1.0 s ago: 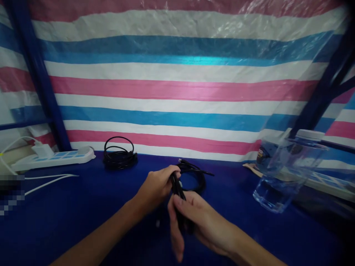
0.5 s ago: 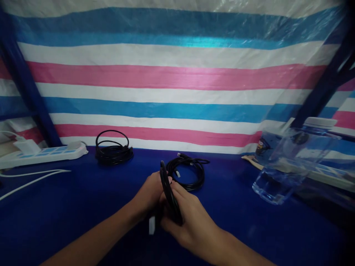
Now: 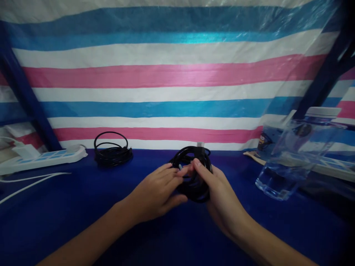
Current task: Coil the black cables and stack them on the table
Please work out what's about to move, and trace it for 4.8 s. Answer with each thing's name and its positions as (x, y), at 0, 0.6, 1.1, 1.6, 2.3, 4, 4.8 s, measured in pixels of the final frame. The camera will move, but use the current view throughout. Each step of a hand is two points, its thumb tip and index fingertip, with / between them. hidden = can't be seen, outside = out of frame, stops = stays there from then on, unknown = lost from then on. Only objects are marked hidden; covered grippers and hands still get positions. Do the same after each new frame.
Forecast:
black HDMI cable: (193, 176) (181, 179) (153, 160) (158, 156) (138, 162) (178, 199) (175, 203)
left hand: (185, 198)/(187, 182) (194, 188)/(192, 216) (154, 154)/(143, 185) (175, 180)/(149, 189) (136, 140)/(142, 152) (179, 219)/(182, 217) (199, 243)/outside
right hand: (193, 158)/(185, 165) (184, 172)/(164, 182) (196, 164)/(194, 140) (216, 151)/(215, 154) (180, 199)/(180, 203) unknown

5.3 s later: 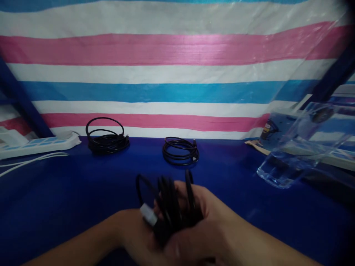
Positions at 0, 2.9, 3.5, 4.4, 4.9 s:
black HDMI cable: (171, 207) (188, 217) (181, 226) (185, 235) (190, 205)
left hand: (197, 217)/(196, 224) (178, 188)/(186, 185) (188, 200)/(200, 159) (189, 211)/(213, 199) (188, 181)/(186, 188)

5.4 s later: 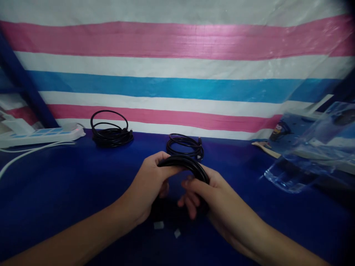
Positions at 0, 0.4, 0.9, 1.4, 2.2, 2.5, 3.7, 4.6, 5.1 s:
black HDMI cable: (183, 188) (187, 196) (192, 194) (200, 142) (196, 83) (206, 75) (230, 46) (210, 80) (205, 60)
left hand: (185, 165)/(176, 166) (192, 179)/(186, 171) (192, 174)/(193, 170) (206, 127)/(202, 118) (205, 42)/(200, 61) (206, 19)/(211, 32) (186, 34)/(194, 72) (220, 20)/(203, 62) outside/(189, 30)
right hand: (185, 183)/(182, 181) (181, 177)/(175, 162) (197, 174)/(189, 164) (204, 131)/(205, 135) (198, 59)/(199, 65) (216, 18)/(213, 38) outside/(269, 29) (206, 48)/(225, 74) (235, 2)/(233, 49)

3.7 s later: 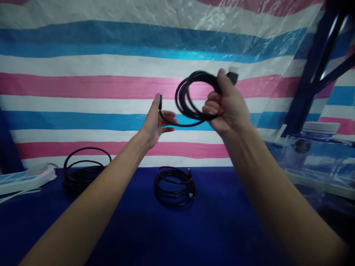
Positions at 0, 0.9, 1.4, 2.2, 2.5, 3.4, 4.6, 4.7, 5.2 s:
black HDMI cable: (197, 98) (184, 124) (178, 108) (182, 109) (178, 103) (181, 115) (174, 115) (175, 118) (181, 117)
left hand: (161, 89)/(172, 114) (184, 84)/(177, 109) (160, 70)/(163, 88) (177, 90)/(158, 117) (176, 95)/(160, 109) (176, 97)/(170, 97) (172, 103)/(165, 93) (174, 115)/(173, 95) (175, 120)/(173, 112)
right hand: (219, 69)/(221, 89) (176, 102)/(196, 119) (192, 74)/(199, 100) (182, 96)/(183, 108) (178, 94)/(183, 96) (182, 109)/(185, 106) (178, 106)/(179, 103) (177, 108)/(178, 104) (186, 106)/(188, 102)

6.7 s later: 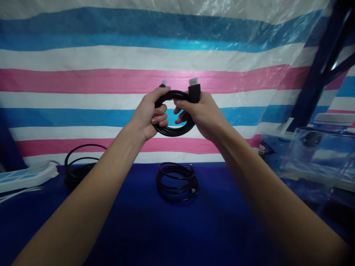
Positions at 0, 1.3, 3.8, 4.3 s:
black HDMI cable: (175, 113) (146, 153) (201, 191) (203, 178)
left hand: (171, 85)/(166, 100) (145, 147)/(144, 145) (203, 178)/(197, 165) (194, 169)/(192, 167)
right hand: (176, 102)/(176, 105) (149, 145)/(151, 143) unknown

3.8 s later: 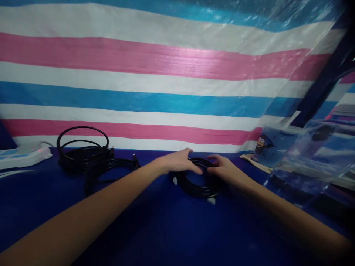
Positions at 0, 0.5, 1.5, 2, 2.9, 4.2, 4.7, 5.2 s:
black HDMI cable: (197, 178) (200, 166) (196, 164) (195, 162) (196, 167) (199, 164) stops
black coiled cable: (111, 176) (111, 176) (111, 176) (111, 176) (111, 176) (154, 191) (146, 177) (151, 205)
left hand: (201, 166)/(195, 154) (192, 157)/(190, 156) (195, 153)/(192, 150) (188, 150)/(184, 149) (193, 154)/(190, 155) (150, 216)/(136, 228) (96, 153)/(78, 192) (118, 178)/(116, 221)

